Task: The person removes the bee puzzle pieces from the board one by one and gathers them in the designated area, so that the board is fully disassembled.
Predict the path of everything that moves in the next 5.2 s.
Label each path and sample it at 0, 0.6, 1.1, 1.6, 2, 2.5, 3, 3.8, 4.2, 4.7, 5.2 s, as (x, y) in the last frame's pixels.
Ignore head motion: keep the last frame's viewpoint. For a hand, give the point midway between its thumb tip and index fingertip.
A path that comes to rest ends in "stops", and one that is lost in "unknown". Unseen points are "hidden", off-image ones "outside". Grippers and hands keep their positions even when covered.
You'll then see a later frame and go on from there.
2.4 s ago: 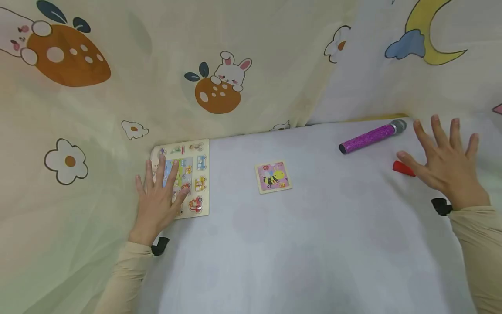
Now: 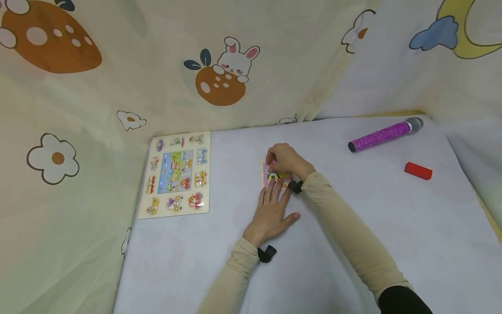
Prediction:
pink corner puzzle piece: (267, 167) (267, 165) (266, 165) (265, 165) (265, 165) (269, 162) (289, 158) (313, 160) (313, 159) (313, 158) hidden
right hand: (270, 168) (269, 166) (268, 167) (267, 167) (267, 165) (272, 159) (293, 157) (318, 157) (319, 158) (313, 156) (281, 164)

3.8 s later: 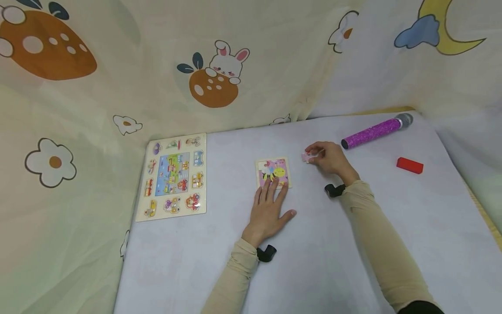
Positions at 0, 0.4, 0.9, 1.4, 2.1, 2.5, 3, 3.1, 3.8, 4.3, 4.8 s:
pink and red edge puzzle piece: (271, 164) (271, 164) (271, 164) (270, 164) (270, 164) (270, 164) (273, 162) (278, 160) (320, 154) stops
right hand: (312, 156) (313, 157) (306, 154) (276, 163) (274, 164) (274, 164) (278, 162) (282, 160) (325, 153) stops

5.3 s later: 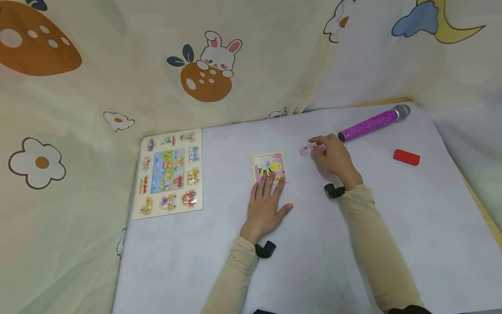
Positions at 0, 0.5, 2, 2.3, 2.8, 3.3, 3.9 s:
pink and yellow corner puzzle piece: (277, 157) (277, 158) (277, 158) (276, 158) (277, 158) (276, 156) (300, 155)
right hand: (314, 146) (282, 155) (279, 157) (279, 158) (281, 156) (279, 156) (305, 153)

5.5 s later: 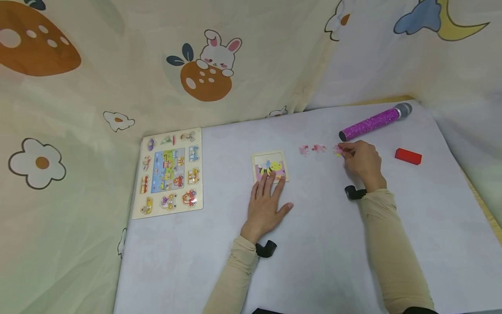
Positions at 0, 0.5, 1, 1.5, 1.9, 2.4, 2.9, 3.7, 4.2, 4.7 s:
pink bee-tail puzzle piece: (260, 167) (260, 167) (260, 167) (260, 167) (259, 169) (259, 169) (260, 167) (282, 159) (303, 160) (310, 163)
right hand: (345, 148) (341, 148) (293, 155) (264, 163) (262, 168) (262, 168) (263, 167) (283, 159) (308, 159) (314, 163)

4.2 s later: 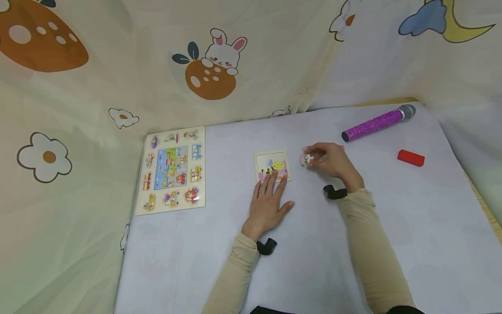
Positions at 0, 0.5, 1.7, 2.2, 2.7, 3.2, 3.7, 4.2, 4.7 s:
striped bee-body puzzle piece: (271, 165) (271, 165) (271, 165) (271, 164) (271, 163) (275, 161) (286, 155) (303, 153) (321, 157)
right hand: (310, 159) (316, 163) (278, 158) (274, 163) (274, 163) (276, 158) (291, 149) (304, 151) (324, 157)

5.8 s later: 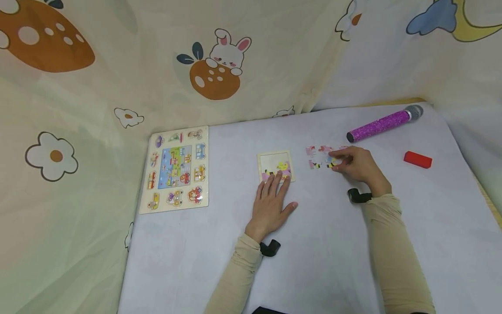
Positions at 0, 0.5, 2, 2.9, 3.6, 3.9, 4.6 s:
yellow bee-face puzzle piece: (284, 166) (284, 166) (287, 160) (337, 156) (346, 162) (346, 162) hidden
right hand: (334, 162) (309, 158) (293, 158) (345, 155) (354, 162) (353, 162) (330, 155)

